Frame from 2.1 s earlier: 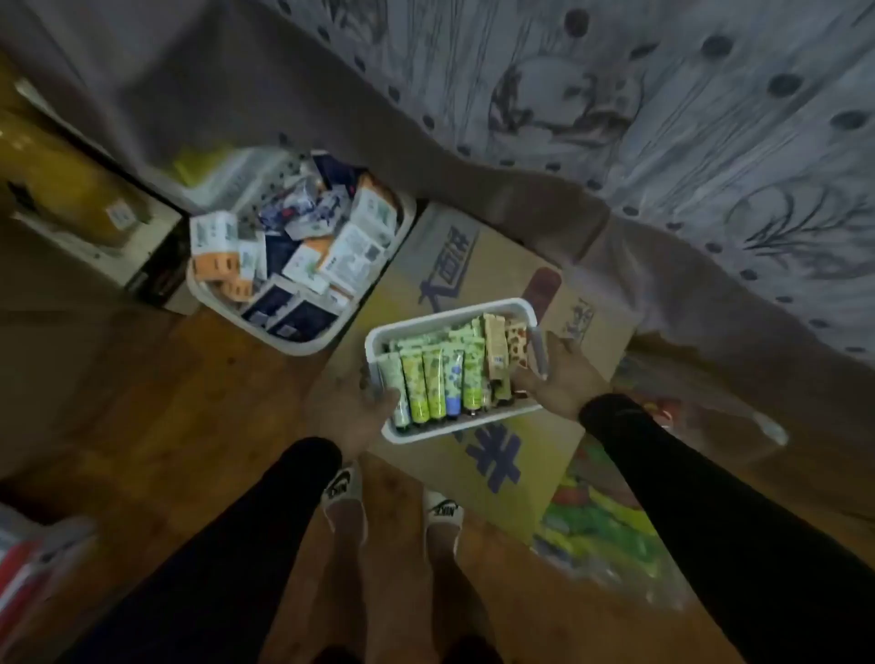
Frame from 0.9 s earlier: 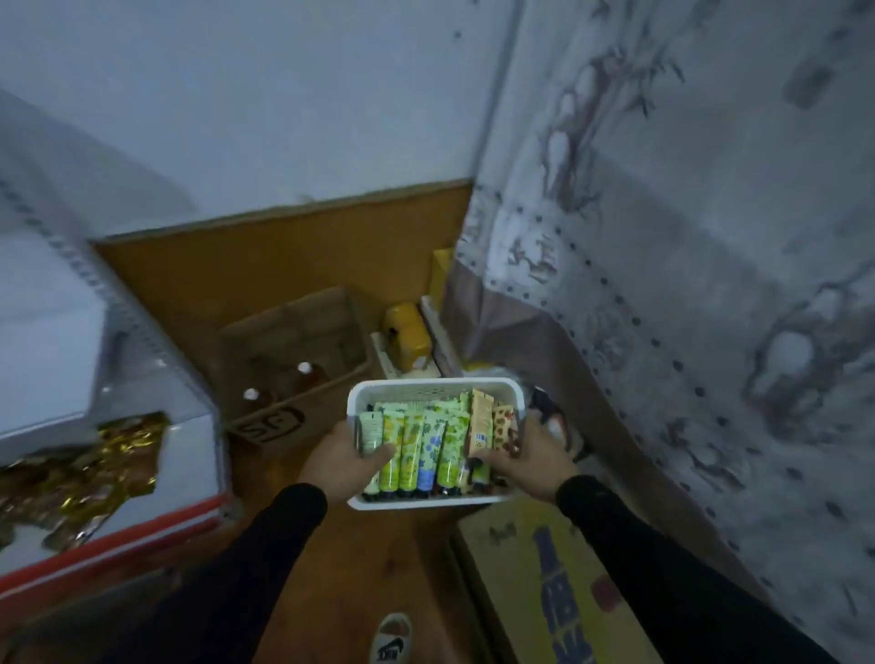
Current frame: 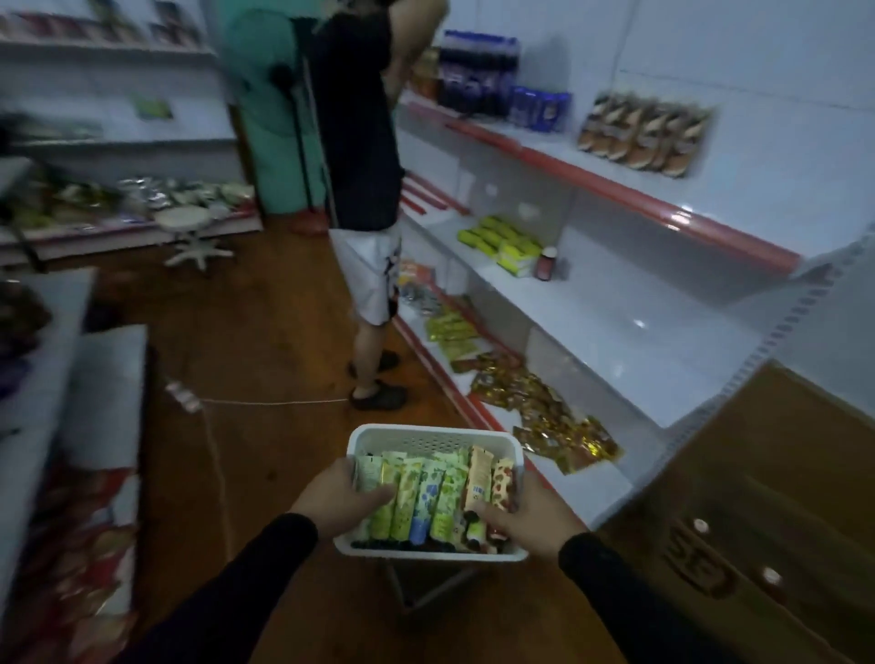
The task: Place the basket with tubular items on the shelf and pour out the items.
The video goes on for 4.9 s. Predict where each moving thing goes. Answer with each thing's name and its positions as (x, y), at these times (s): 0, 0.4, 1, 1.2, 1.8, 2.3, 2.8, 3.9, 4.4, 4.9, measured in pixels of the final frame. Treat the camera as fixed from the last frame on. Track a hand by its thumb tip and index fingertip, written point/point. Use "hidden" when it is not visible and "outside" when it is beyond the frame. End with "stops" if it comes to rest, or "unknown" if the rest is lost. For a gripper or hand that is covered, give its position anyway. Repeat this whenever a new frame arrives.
white perforated plastic basket: (433, 493) (244, 414) (168, 300) (161, 274) (167, 198) (177, 168) (187, 143) (168, 110) (186, 104) (199, 116)
bunch of hand cream tubes: (432, 500) (244, 421) (170, 304) (162, 277) (168, 200) (178, 170) (187, 144) (169, 111) (186, 105) (199, 117)
left hand: (397, 486)/(376, 476) (208, 416)/(184, 415) (141, 300)/(132, 308) (134, 273)/(130, 280) (147, 196)/(135, 197) (160, 165)/(150, 171) (174, 140)/(170, 145) (157, 107)/(151, 112) (174, 102)/(168, 107) (187, 110)/(186, 115)
right hand: (472, 505)/(488, 484) (274, 411)/(302, 400) (194, 294)/(211, 293) (182, 268)/(202, 269) (183, 194)/(199, 198) (189, 163)/(202, 168) (196, 140)/(204, 145) (175, 104)/(188, 114) (192, 102)/(201, 101) (206, 110)/(219, 119)

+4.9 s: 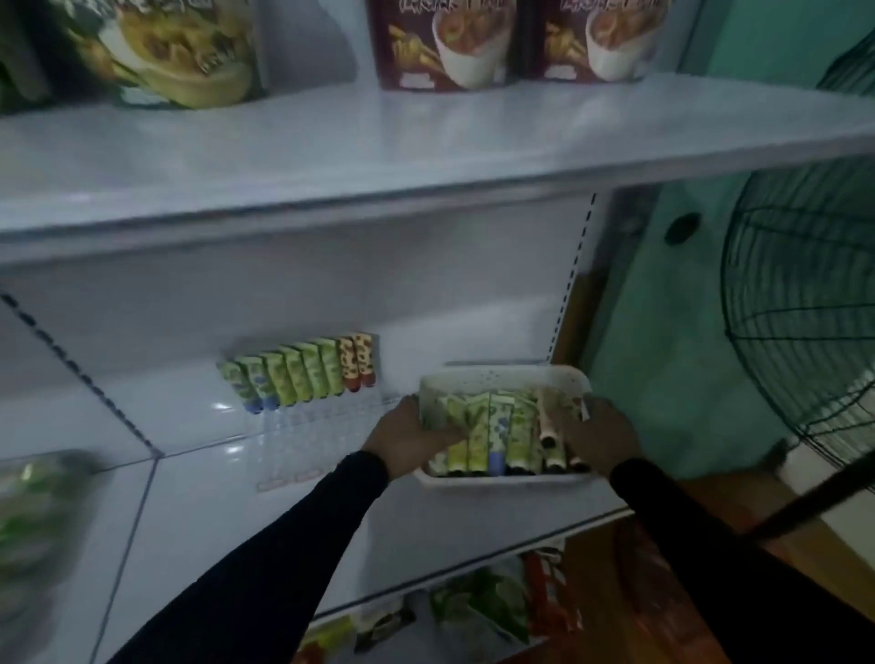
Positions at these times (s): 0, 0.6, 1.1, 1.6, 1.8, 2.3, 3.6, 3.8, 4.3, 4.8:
white perforated plastic basket: (505, 424) (505, 413) (519, 411) (571, 396) (568, 396) (578, 395) (550, 388) stops
bunch of hand cream tubes: (503, 433) (502, 413) (519, 406) (565, 400) (560, 407) (563, 409) (521, 410) (517, 417) (506, 418) (485, 431)
left hand: (467, 429)/(442, 420) (464, 408)/(425, 381) (458, 374)/(444, 378) (538, 406)/(510, 346) (518, 440)/(503, 340) (519, 429)/(508, 335) (519, 456)/(498, 386) (499, 457)/(489, 391) (478, 462)/(471, 405) (452, 482)/(440, 422)
right hand: (542, 400)/(571, 405) (547, 394)/(573, 401) (572, 393)/(589, 401) (625, 399)/(621, 411) (612, 412)/(623, 405) (568, 482)/(628, 413) (518, 459)/(603, 435) (517, 465)/(600, 434) (514, 482)/(600, 437) (481, 475)/(511, 431)

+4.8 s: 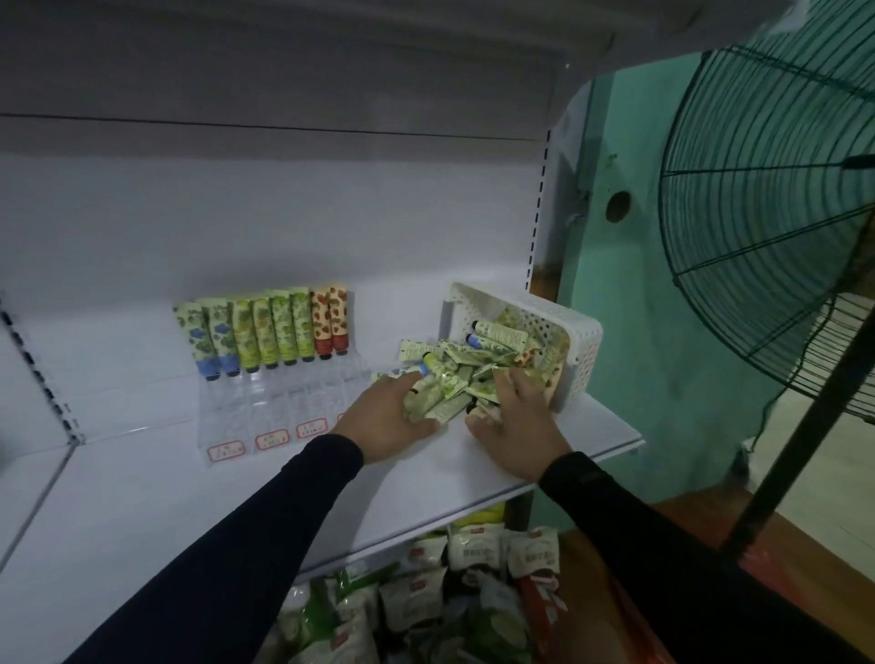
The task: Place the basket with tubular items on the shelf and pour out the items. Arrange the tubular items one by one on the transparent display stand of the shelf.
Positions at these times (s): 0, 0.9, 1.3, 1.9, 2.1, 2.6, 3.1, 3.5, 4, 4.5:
bunch of hand cream tubes: (469, 374) (468, 368) (468, 376) (491, 368) stops
red and cream patterned tube: hidden hidden hidden (374, 377) (327, 370) (339, 332) (333, 321) (343, 325) stops
green floral tube: hidden hidden hidden (358, 356) (300, 358) (217, 356) (216, 368) stops
left hand: (440, 420)/(421, 368) (441, 415)/(426, 408) (442, 396)/(430, 367) (395, 394)/(377, 373) (350, 389)/(329, 369) (234, 368)/(230, 369) (233, 377)/(223, 377) stops
right hand: (470, 412)/(496, 370) (470, 391)/(465, 373) (471, 357)/(466, 355) (364, 330)/(365, 343) (322, 369)/(320, 375) (336, 313)/(353, 335) (330, 306)/(337, 309) (340, 310)/(349, 311) (339, 317)/(350, 323) (337, 320)/(351, 327)

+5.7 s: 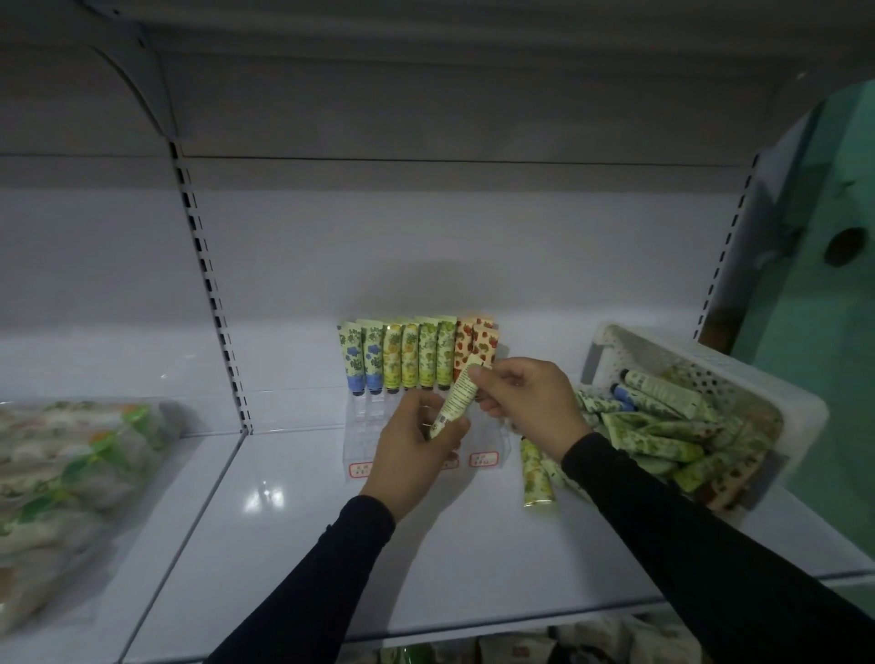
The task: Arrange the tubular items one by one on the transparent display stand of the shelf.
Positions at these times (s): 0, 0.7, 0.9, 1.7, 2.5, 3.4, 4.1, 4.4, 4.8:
bunch of hand cream tubes: (658, 435) (658, 435) (658, 435) (658, 435) (658, 435) (658, 435) (658, 435) (635, 447) (637, 433)
green floral tube: (455, 401) (458, 407) (458, 394) (451, 362) stops
left hand: (462, 417)/(448, 406) (439, 409)/(460, 423) (412, 411)/(409, 397) (377, 482)/(350, 469) (376, 482)/(352, 470) (375, 482)/(354, 469) (424, 447)/(403, 406) (579, 477)/(555, 429) (592, 459)/(596, 439)
right hand: (472, 365)/(475, 382) (470, 373)/(469, 389) (472, 361)/(472, 376) (458, 337)/(468, 364) (450, 338)/(467, 363) (448, 335)/(465, 363) (532, 389)/(537, 376) (605, 432)/(613, 405) (611, 473)/(612, 429)

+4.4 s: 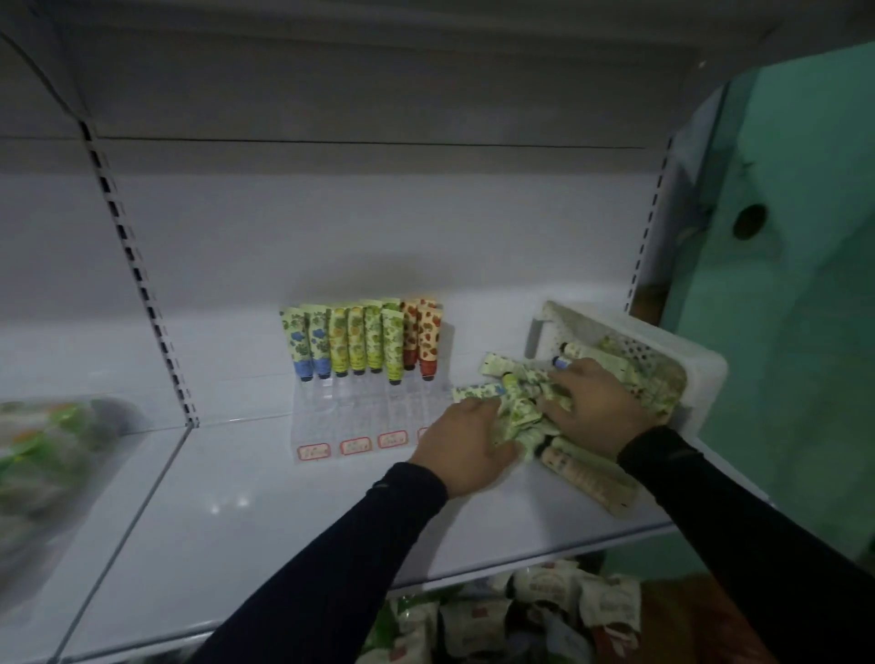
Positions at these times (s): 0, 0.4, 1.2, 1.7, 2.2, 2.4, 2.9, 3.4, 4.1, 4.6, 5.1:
green floral tube: hidden hidden hidden (552, 365) (486, 382) (459, 381) (394, 390) (380, 389) (382, 341) stops
yellow-green tube with black cap: hidden hidden hidden (498, 382) (461, 390) (438, 393) (366, 414) (349, 419) (255, 440) stops
yellow-green tube with black cap: hidden hidden hidden (483, 366) (446, 373) (423, 379) (344, 393) (326, 397) (229, 421) (234, 422) (236, 421)
left hand: (516, 441)/(496, 399) (531, 425)/(536, 407) (523, 423)/(507, 388) (509, 388)/(502, 378) (477, 396)/(473, 371) (458, 410)/(449, 378) (385, 407)/(389, 396) (368, 409)/(365, 401) (269, 421)/(261, 427) (272, 425)/(267, 429) (275, 425)/(267, 430)
right hand: (541, 398)/(549, 375) (548, 437)/(550, 397) (562, 402)/(558, 402) (539, 349)/(555, 371) (484, 355)/(487, 382) (455, 359)/(446, 375) (404, 357)/(407, 367) (396, 355)/(396, 366) (388, 314)/(396, 326) (380, 318)/(388, 337) (377, 312)/(389, 331)

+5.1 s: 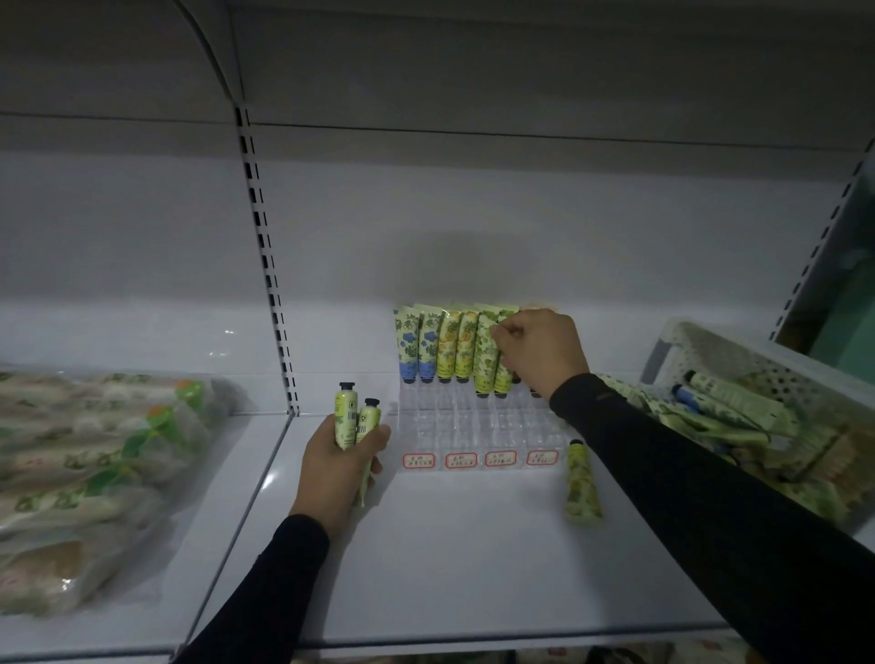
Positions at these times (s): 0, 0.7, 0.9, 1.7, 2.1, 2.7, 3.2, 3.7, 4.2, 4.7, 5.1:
yellow-green tube with black cap: (366, 445) (370, 445) (369, 446) (377, 442) (458, 453) (492, 441) (502, 423) (503, 409) (480, 380) (469, 349) (468, 351)
yellow-green tube with black cap: (346, 419) (347, 420) (348, 421) (353, 414) (434, 423) (443, 426) (437, 411) (456, 426) (391, 417) (352, 424) (353, 424)
left hand: (383, 429)/(374, 432) (386, 431)/(375, 434) (385, 431)/(375, 436) (384, 429)/(383, 427) (484, 459)/(470, 439) (480, 453)/(476, 442) (461, 394)/(473, 420) (490, 449)/(485, 444) (413, 417)/(415, 425) (370, 425)/(362, 449) (369, 424)/(364, 448)
right hand: (499, 320)/(506, 341) (500, 322)/(514, 346) (499, 322)/(511, 344) (502, 358)/(506, 375) (474, 407)/(470, 416) (520, 405)/(512, 390) (505, 421)/(498, 416) (508, 407)/(504, 419) (498, 346)/(501, 348) (478, 317)/(481, 328) (476, 318)/(477, 328)

